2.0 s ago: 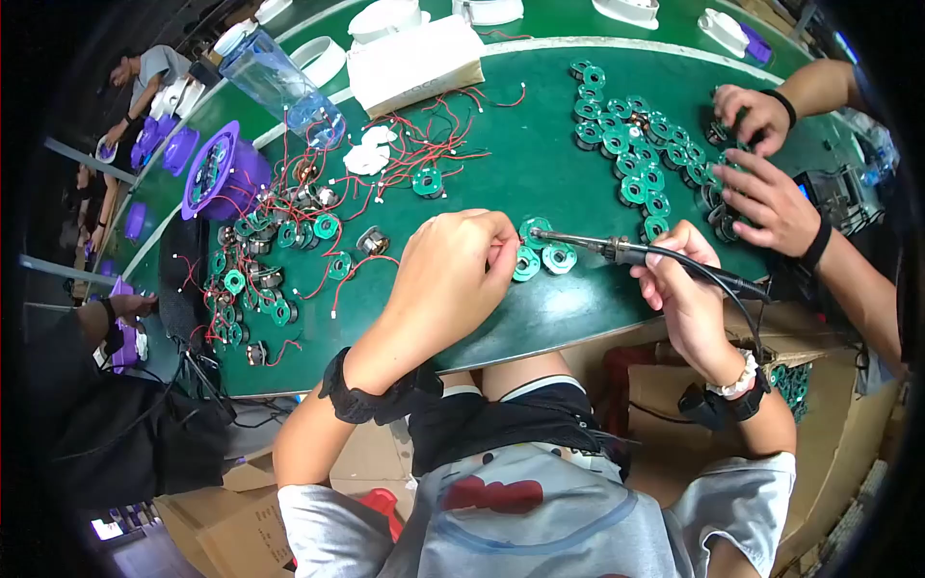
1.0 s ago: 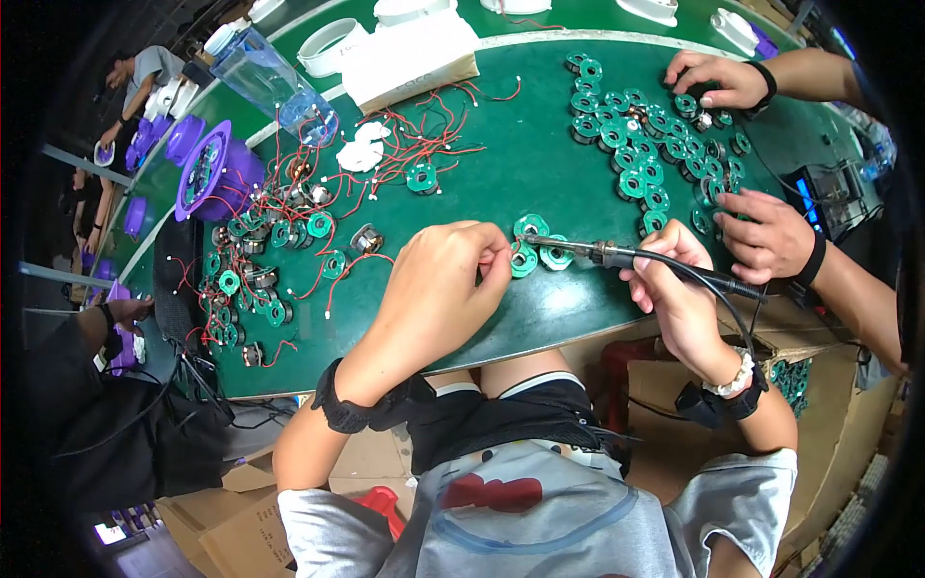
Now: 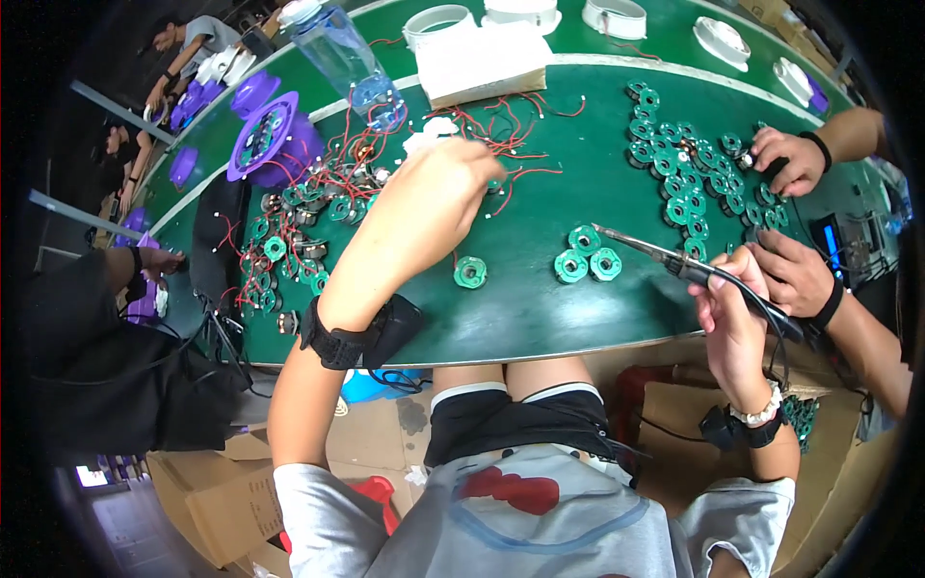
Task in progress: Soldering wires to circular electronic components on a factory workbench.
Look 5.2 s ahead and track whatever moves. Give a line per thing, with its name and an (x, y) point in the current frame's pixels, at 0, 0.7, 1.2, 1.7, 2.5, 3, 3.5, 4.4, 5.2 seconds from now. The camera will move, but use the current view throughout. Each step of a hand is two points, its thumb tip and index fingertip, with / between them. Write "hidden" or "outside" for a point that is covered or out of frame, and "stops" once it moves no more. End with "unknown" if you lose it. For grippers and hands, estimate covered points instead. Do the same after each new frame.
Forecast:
soldering iron: (702, 272) (709, 273) (703, 276) (690, 284) (688, 283) (685, 284) (684, 283) (683, 281) (708, 275)
round green circuit board with coil: (470, 272) (548, 237) (594, 243) stops
red wire with white connector: (455, 256) (522, 237) (556, 297) (554, 300) (542, 299) (540, 298) (532, 295) (530, 295) (528, 287)
left hand: (481, 184)/(489, 166) (522, 226)/(507, 234) (560, 243)/(545, 252) (557, 240)/(542, 247) (554, 236)/(540, 240) (551, 237)/(540, 241) (549, 234)/(542, 233) (547, 233)/(538, 233) (541, 226)/(530, 221)
right hand: (717, 270)/(728, 275) (722, 270)/(733, 277) (715, 274)/(728, 277) (699, 281)/(714, 283) (696, 281)/(713, 283) (694, 282)/(709, 284) (692, 281)/(708, 283) (691, 279)/(706, 283) (713, 273)/(727, 275)

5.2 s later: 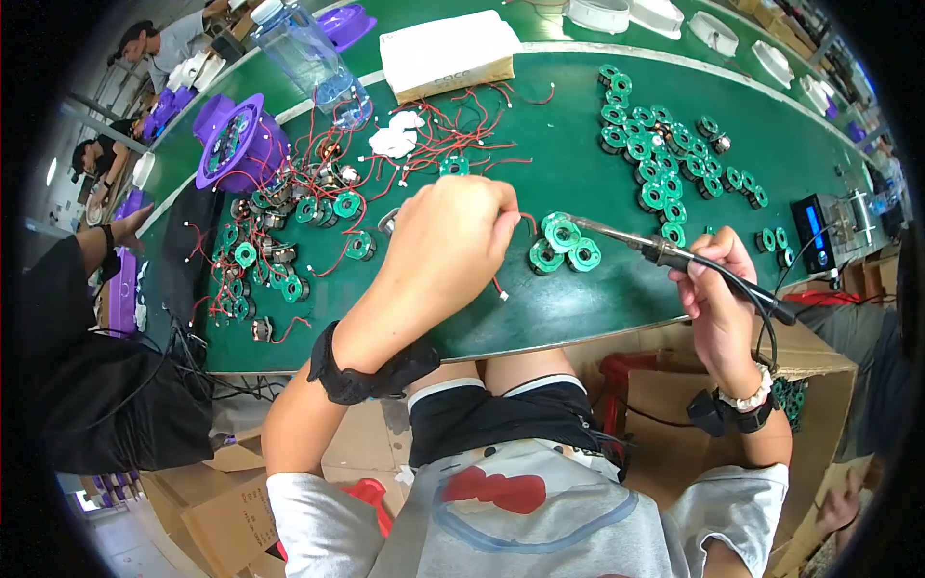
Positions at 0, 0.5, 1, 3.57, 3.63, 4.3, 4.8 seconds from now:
soldering iron: (685, 260) (686, 261) (680, 272) hidden (675, 268) (702, 257) (705, 232)
round green circuit board with coil: (454, 168) (454, 168) (454, 168) (569, 227) stops
red wire with white connector: hidden hidden hidden (530, 162) (530, 161) (515, 182) (515, 182)
left hand: (507, 217)/(496, 214) (419, 175)/(418, 169) (418, 170)/(410, 176) (540, 213)/(536, 212) (540, 212)/(536, 210) (445, 147)/(449, 118) (381, 227)/(369, 230)

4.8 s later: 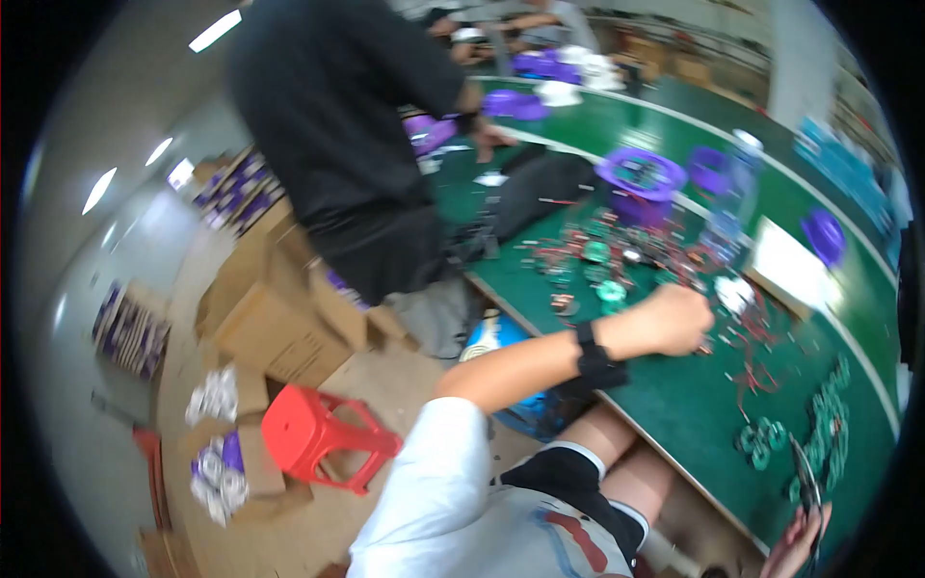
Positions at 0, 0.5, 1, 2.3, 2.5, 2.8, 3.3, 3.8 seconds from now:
soldering iron: (809, 494) (821, 488) (789, 500) (786, 512) (785, 511) (781, 509) (769, 505) (778, 503)
round green circuit board with coil: hidden (712, 353) (727, 412) (714, 427) (709, 428) (715, 430) stops
red wire with white connector: hidden hidden (741, 378) (728, 389) (726, 385) (702, 387) (707, 428) (701, 425)
left hand: (693, 336)/(684, 330) (749, 319)/(733, 316) (733, 396)/(721, 402) (717, 413)/(709, 413) (713, 412)/(706, 413) (704, 421)/(691, 428) (700, 424)/(704, 418) (714, 428)/(700, 423)
right hand: (812, 510)/(819, 500) (832, 496)/(831, 495) (798, 506)/(797, 515) (797, 515)/(798, 521) (795, 514)/(797, 520) (792, 513)/(795, 518) (776, 507)/(782, 513) (786, 504)/(787, 513)

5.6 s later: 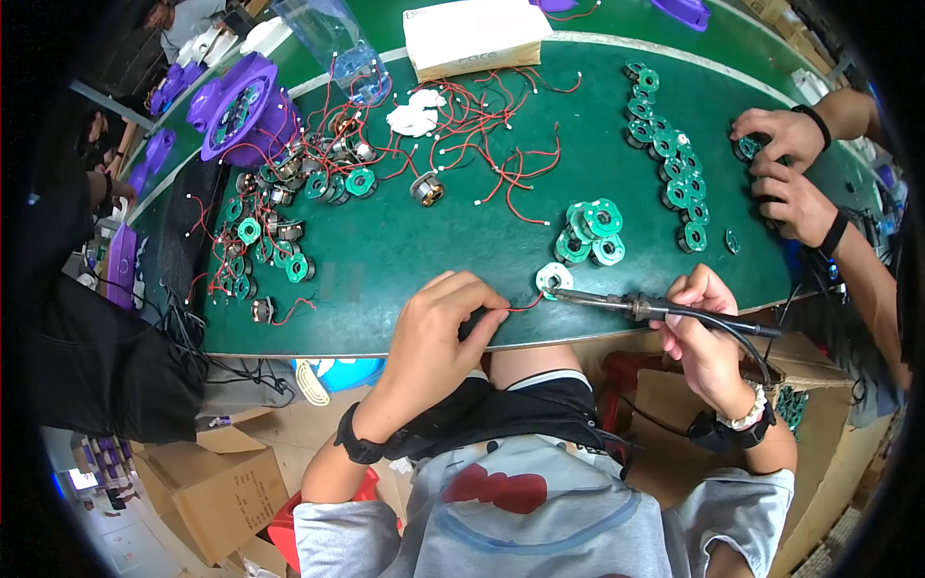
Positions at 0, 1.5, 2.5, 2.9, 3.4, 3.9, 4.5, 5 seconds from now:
red wire with white connector: (520, 308) (523, 314) (512, 298) (512, 304) (510, 299) (508, 298) (502, 289) (496, 281)
left hand: (500, 313)/(495, 311) (501, 325)/(495, 323) (493, 300)/(489, 303) (488, 306)/(489, 303) (481, 306)/(482, 300) (477, 302)/(481, 296) unknown

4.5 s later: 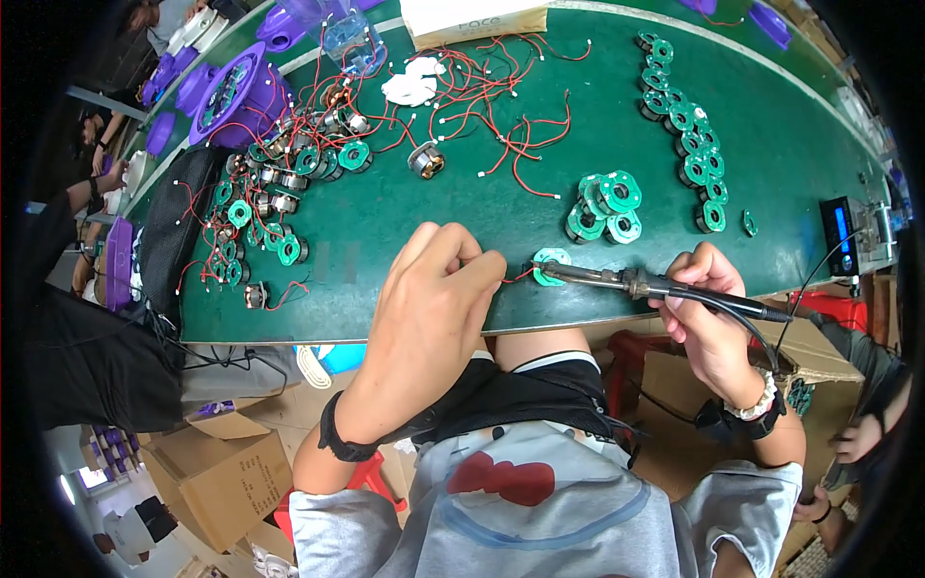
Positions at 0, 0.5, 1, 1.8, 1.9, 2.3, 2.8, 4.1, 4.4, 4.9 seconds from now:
soldering iron: (671, 284) (675, 281) (735, 265) (718, 274) (724, 278) (705, 279) (670, 282) hidden (668, 278) (663, 283)
round green circuit board with coil: (426, 160) (426, 160) (426, 160) (422, 199) (445, 252) (516, 232) (544, 248) stops
red wire with white connector: (509, 268) (502, 259) (476, 144) hidden hidden hidden hidden hidden hidden hidden
red wire with white connector: (432, 126) (432, 126) (432, 126) (470, 198) (475, 208) (495, 248) (513, 257) (524, 258) stops

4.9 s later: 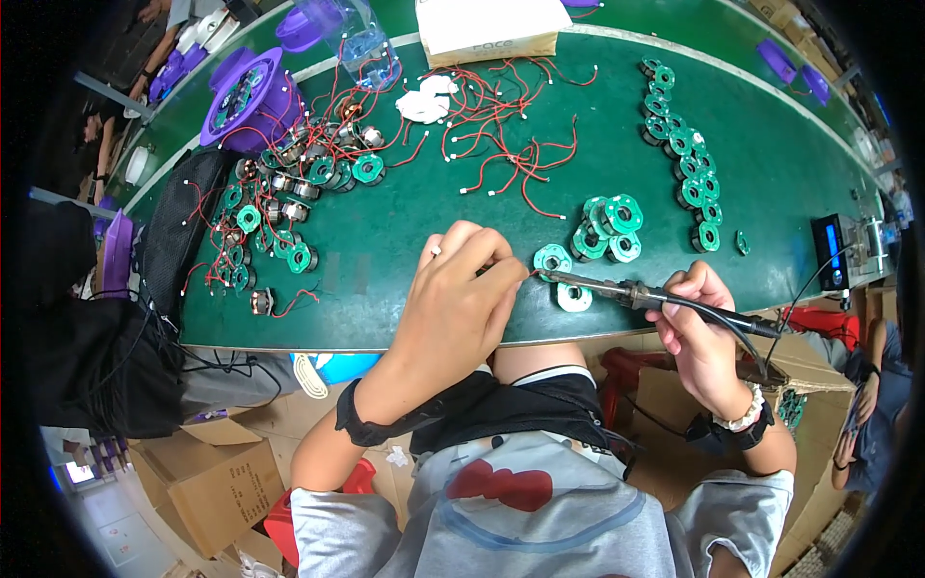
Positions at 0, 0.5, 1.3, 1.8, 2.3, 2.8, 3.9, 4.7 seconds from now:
soldering iron: (661, 299) (659, 293) (696, 296) (726, 269) (731, 271) (726, 278) (702, 294) (672, 304)
round green circuit board with coil: (262, 302) (262, 302) (262, 302) (262, 302) (268, 281) (279, 254) (523, 273) (503, 284)
red wire with white connector: (530, 273) (531, 269) (504, 100) hidden hidden hidden hidden hidden
left hand: (509, 283)/(514, 277) (503, 280)/(513, 272) (500, 129)/(502, 116) (396, 310)/(396, 299) (310, 280)/(299, 269) (261, 235)/(261, 229) (520, 291)/(522, 257) (501, 310)/(497, 283)
right hand: (666, 302)/(685, 297) (666, 297)/(685, 294) (707, 298)/(723, 294) (755, 275)/(754, 269) (753, 274)/(751, 266) (750, 277)/(753, 278) (726, 294)/(736, 291) (681, 307)/(698, 299)

